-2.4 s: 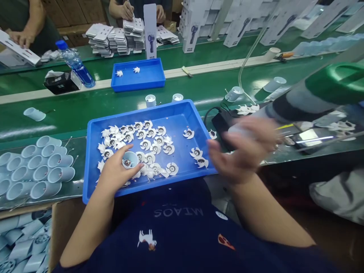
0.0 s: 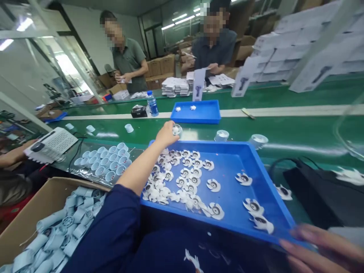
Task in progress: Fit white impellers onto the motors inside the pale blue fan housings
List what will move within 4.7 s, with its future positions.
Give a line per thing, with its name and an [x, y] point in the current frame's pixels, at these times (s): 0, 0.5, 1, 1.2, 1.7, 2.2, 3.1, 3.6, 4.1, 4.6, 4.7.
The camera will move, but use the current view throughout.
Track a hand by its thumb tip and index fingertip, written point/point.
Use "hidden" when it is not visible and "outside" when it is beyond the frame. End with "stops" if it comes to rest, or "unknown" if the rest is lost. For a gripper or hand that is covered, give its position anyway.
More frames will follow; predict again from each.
pale blue fan housing: hidden hidden [129, 128] [180, 169] [236, 245] [238, 245] [179, 179] [172, 178] [169, 175] [206, 191] [212, 195]
white impeller: hidden hidden hidden hidden hidden hidden hidden [213, 194] [206, 191] [234, 206] [235, 205]
left hand: [177, 137]/[175, 127] [144, 136]/[140, 133] [134, 135]/[127, 123] [166, 171]/[164, 153] outside/[243, 240] outside/[249, 240] [181, 184]/[175, 170] [180, 186]/[176, 172] [175, 180]/[165, 163] [198, 202]/[196, 177] [200, 206]/[203, 180]

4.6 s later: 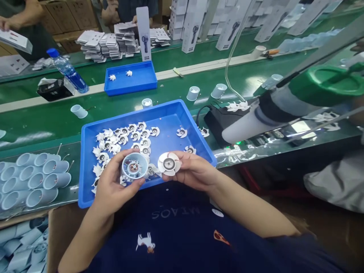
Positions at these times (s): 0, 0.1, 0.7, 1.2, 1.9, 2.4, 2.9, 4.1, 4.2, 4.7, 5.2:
white dispenser bottle with green lid: [279, 106] [279, 106] [279, 106] [279, 106] [279, 106] [280, 119] [239, 99] [277, 122] stops
pale blue fan housing: [134, 167] [142, 167] [166, 171] [121, 102] [140, 105] stops
pale blue fan housing: [78, 111] [78, 111] [78, 111] [78, 111] [91, 97] [126, 162] [169, 188] [112, 158] [110, 159] [116, 160] [101, 159]
white impeller: [169, 164] [170, 163] [171, 171] hidden hidden hidden hidden hidden hidden hidden hidden
white impeller: hidden hidden hidden hidden hidden hidden hidden [162, 165] [161, 167] [155, 174] [155, 164]
left hand: [143, 176]/[134, 152] [146, 177]/[142, 152] [167, 182]/[170, 156] [128, 104]/[124, 101] [92, 92]/[89, 94] [130, 171]/[124, 146] [193, 200]/[176, 179] [121, 157]/[112, 146] [120, 158]/[111, 147] [123, 161]/[115, 150] [113, 161]/[99, 148]
right hand: [177, 164]/[165, 160] [178, 162]/[165, 159] [170, 172]/[166, 166] [200, 169]/[193, 168] [259, 138]/[268, 125] [268, 138]/[247, 112] unknown

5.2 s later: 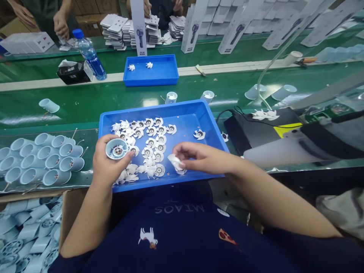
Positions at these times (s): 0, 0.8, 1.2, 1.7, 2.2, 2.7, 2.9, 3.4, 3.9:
pale blue fan housing: [117, 149] [165, 166] [175, 184] [176, 189] [175, 193] [171, 185] [165, 177] [167, 169] [174, 169]
white impeller: [176, 162] [193, 156] [194, 158] [191, 165] [189, 169] [192, 166] [180, 178] [175, 169] [181, 169]
left hand: [132, 153]/[119, 138] [174, 175]/[172, 151] [178, 188]/[190, 167] [178, 190]/[190, 173] [179, 195]/[185, 183] [178, 194]/[178, 170] [177, 185]/[175, 164] [175, 174]/[176, 156] [183, 173]/[183, 156]
right hand: [179, 169]/[174, 161] [203, 157]/[188, 149] [203, 160]/[190, 152] [201, 169]/[190, 160] [199, 171]/[186, 162] [201, 167]/[188, 159] [186, 179]/[178, 173] [174, 171]/[169, 165] [174, 173]/[171, 165]

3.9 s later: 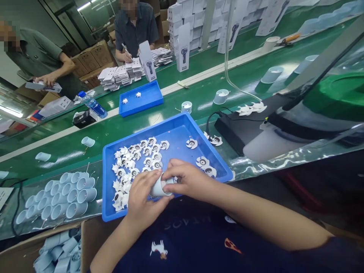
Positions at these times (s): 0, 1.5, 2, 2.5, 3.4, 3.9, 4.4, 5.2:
white dispenser bottle with green lid: [304, 125] [304, 125] [287, 135] [317, 118] [210, 133] [269, 118] [290, 130] [290, 130]
pale blue fan housing: [161, 187] [157, 126] stops
pale blue fan housing: [88, 142] [88, 142] [84, 134] [105, 188] [181, 207] [145, 177] [123, 176] [127, 180]
left hand: [169, 190]/[162, 174] [117, 128]/[112, 126] [91, 133]/[88, 134] [117, 194]/[112, 168] [202, 217]/[185, 199] [156, 181]/[147, 162] [136, 173]/[126, 163] [136, 185]/[127, 165]

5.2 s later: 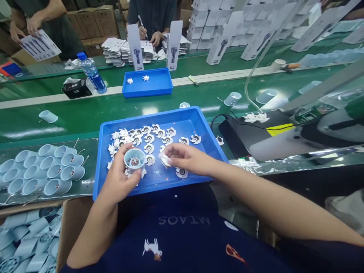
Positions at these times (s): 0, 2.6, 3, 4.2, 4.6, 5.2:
white dispenser bottle with green lid: [316, 136] hidden [252, 93] hidden [298, 142] [298, 142]
pale blue fan housing: [134, 160] [160, 109] stops
pale blue fan housing: hidden [106, 159] [188, 193] [109, 163] [114, 166] [145, 167]
white impeller: hidden [166, 149] [166, 149] [166, 149] [162, 147] [172, 160]
left hand: [140, 168]/[132, 145] [115, 175]/[107, 141] [207, 202]/[193, 181] [122, 162]/[108, 148] [131, 168]/[110, 146] [152, 177]/[148, 153]

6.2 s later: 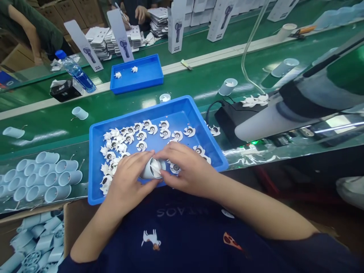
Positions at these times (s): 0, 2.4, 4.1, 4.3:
white dispenser bottle with green lid: [299, 100] [335, 102] [250, 137] [250, 137]
pale blue fan housing: [152, 168] [151, 104] stops
pale blue fan housing: [80, 113] [160, 174] [90, 169] [78, 173]
white impeller: [156, 167] [151, 103] stops
left hand: [155, 173]/[157, 152] [157, 184]/[164, 159] [107, 165]/[90, 152] [97, 170]/[80, 156]
right hand: [162, 169]/[154, 161] outside/[236, 102] [162, 174]/[156, 177] [140, 163]/[134, 168]

